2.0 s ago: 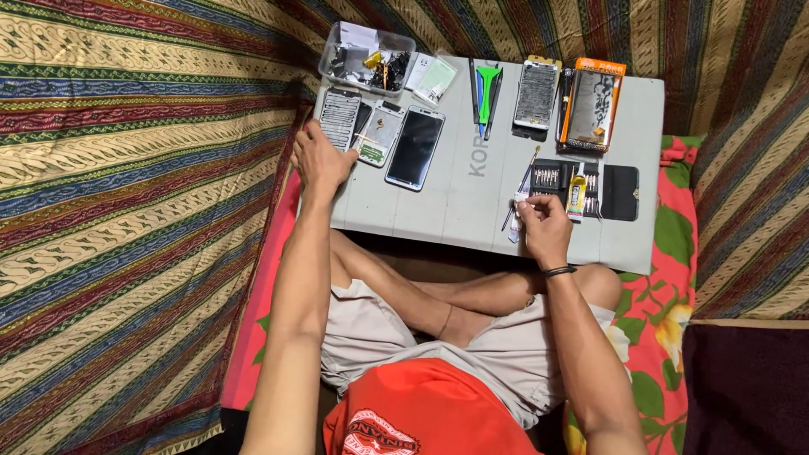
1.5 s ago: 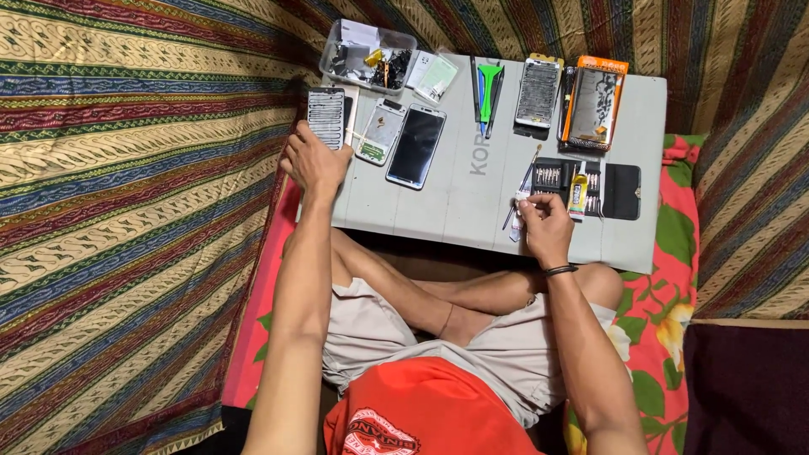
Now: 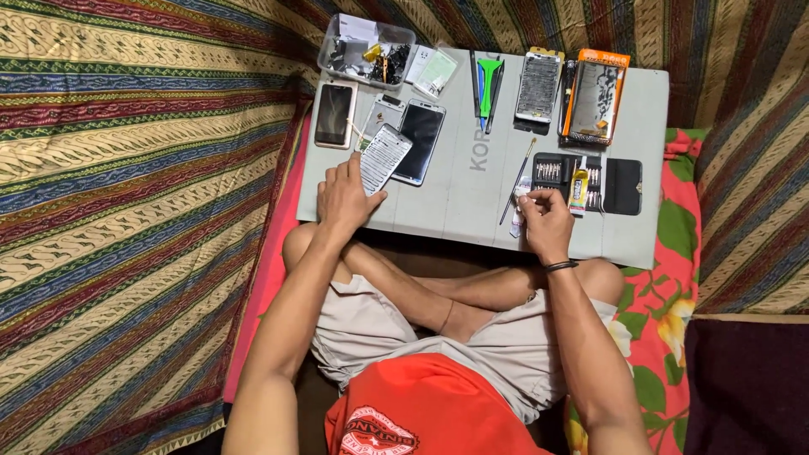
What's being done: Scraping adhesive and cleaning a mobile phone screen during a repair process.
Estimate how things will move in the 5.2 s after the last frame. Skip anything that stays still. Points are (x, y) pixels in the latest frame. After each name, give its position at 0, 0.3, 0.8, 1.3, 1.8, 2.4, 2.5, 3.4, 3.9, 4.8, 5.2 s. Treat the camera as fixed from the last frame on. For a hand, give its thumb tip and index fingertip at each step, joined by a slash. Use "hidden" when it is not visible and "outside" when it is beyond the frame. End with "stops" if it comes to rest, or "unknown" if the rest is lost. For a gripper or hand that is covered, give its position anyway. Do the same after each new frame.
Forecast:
silver phone frame with adhesive stripes: (380, 159) (378, 165) (378, 165) (378, 165) (383, 161) (372, 141) (354, 122) (335, 111) (345, 111) stops
crumpled white tissue: (523, 195) (522, 195) (520, 196) (524, 195) (522, 195) (520, 196) (519, 195) (520, 193) (647, 145) (633, 149) (627, 151)
left hand: (382, 197)/(356, 156) (365, 163)/(354, 144) (352, 124)/(352, 126) (365, 113)/(373, 110) (385, 189)/(367, 142) (376, 144)/(368, 136) (370, 147)/(338, 118) (354, 126)/(337, 101) (413, 164)/(409, 152) (405, 163)/(398, 146) (290, 113)/(333, 96)
right hand: (524, 200)/(530, 197) (524, 201)/(529, 197) (522, 201)/(529, 198) (526, 202)/(532, 199) (523, 201)/(529, 199) (521, 202)/(527, 198) (521, 202)/(527, 199) (519, 204)/(522, 197) (643, 154)/(655, 156) (580, 134)/(583, 127) (470, 183)/(470, 179)

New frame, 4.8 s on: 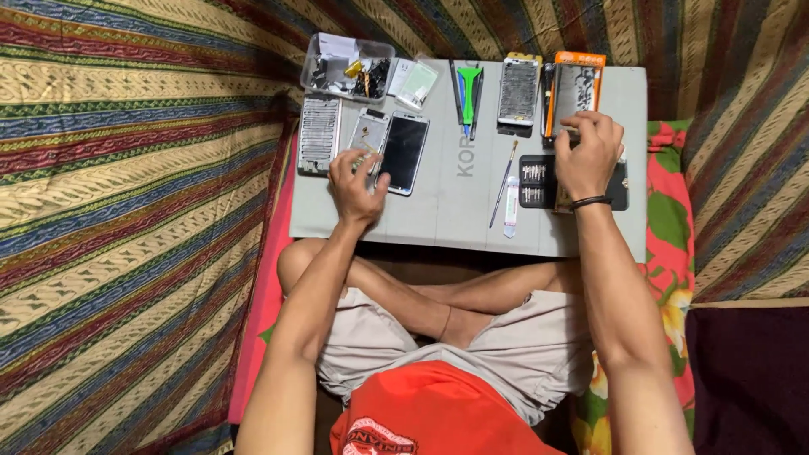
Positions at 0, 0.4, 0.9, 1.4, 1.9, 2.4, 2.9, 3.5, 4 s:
left hand: (390, 174)/(382, 158) (271, 135)/(313, 114) (336, 192)/(340, 184) (340, 184)/(338, 184) (338, 85)/(346, 65) (300, 70)/(347, 38) (373, 106)/(413, 74) (401, 170)/(390, 147) (414, 193)/(410, 176)
right hand: (561, 133)/(564, 125) (456, 189)/(456, 185) (426, 222)/(426, 215) (427, 223)/(426, 215) (431, 225)/(429, 215) (430, 218)/(429, 204) (429, 211)/(438, 161) (529, 143)/(531, 134) (522, 116)/(521, 118)

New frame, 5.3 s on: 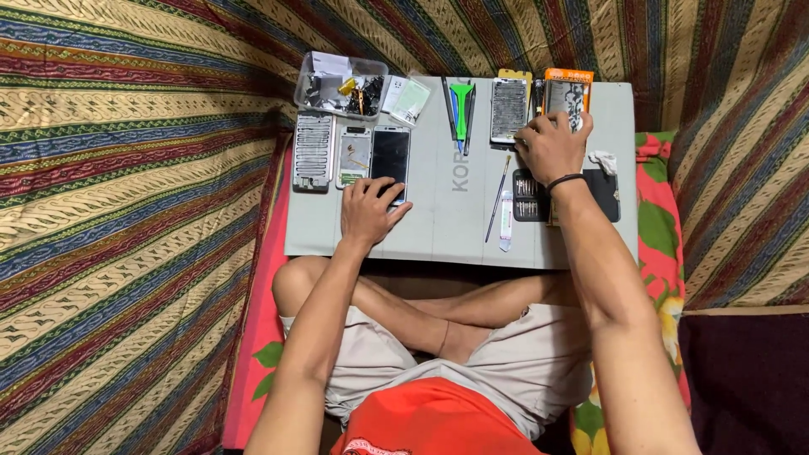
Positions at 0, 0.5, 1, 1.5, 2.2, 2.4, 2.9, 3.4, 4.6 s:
right hand: (519, 139)/(523, 136) (517, 140)/(520, 137) (522, 140)/(522, 136) (523, 136)/(524, 137) (429, 148)/(431, 147) (438, 146)/(433, 148) (498, 135)/(513, 114) (436, 154)/(434, 149) (426, 149)/(427, 149)

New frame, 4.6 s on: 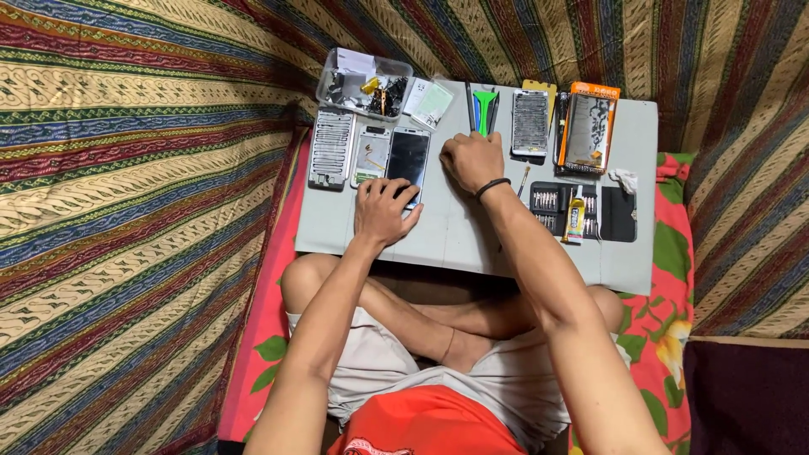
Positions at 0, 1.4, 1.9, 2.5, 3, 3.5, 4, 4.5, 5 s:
black and silver phone frame: (530, 123) (529, 119) (541, 116) (506, 180) (493, 180) (490, 188) (502, 184) (514, 182) (489, 195)
right hand: (447, 155)/(447, 154) (514, 141)/(526, 125) (545, 130)/(550, 117) (548, 182)/(528, 189) (534, 186)/(516, 189) (536, 200)/(517, 192) (536, 201)/(523, 189) (543, 206)/(531, 194) (512, 215)/(513, 198)

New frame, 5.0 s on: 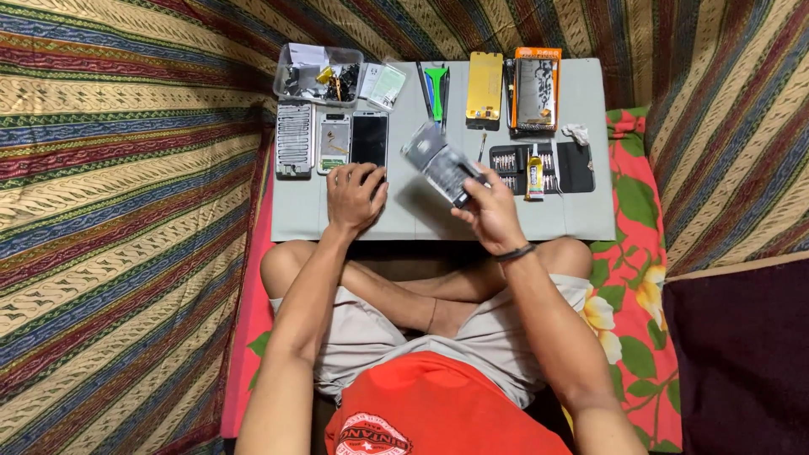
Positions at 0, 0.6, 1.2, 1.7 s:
black and silver phone frame: (444, 164) (415, 206) (416, 202) (414, 198)
thin small brush: (482, 148) (482, 148) (474, 168) (475, 171)
left hand: (389, 183)/(384, 170) (417, 226)/(406, 181) (419, 220)/(416, 190) (417, 216)/(416, 188)
right hand: (470, 181)/(469, 165) (454, 196)/(457, 184) (474, 201)/(474, 195) (501, 187)/(500, 182)

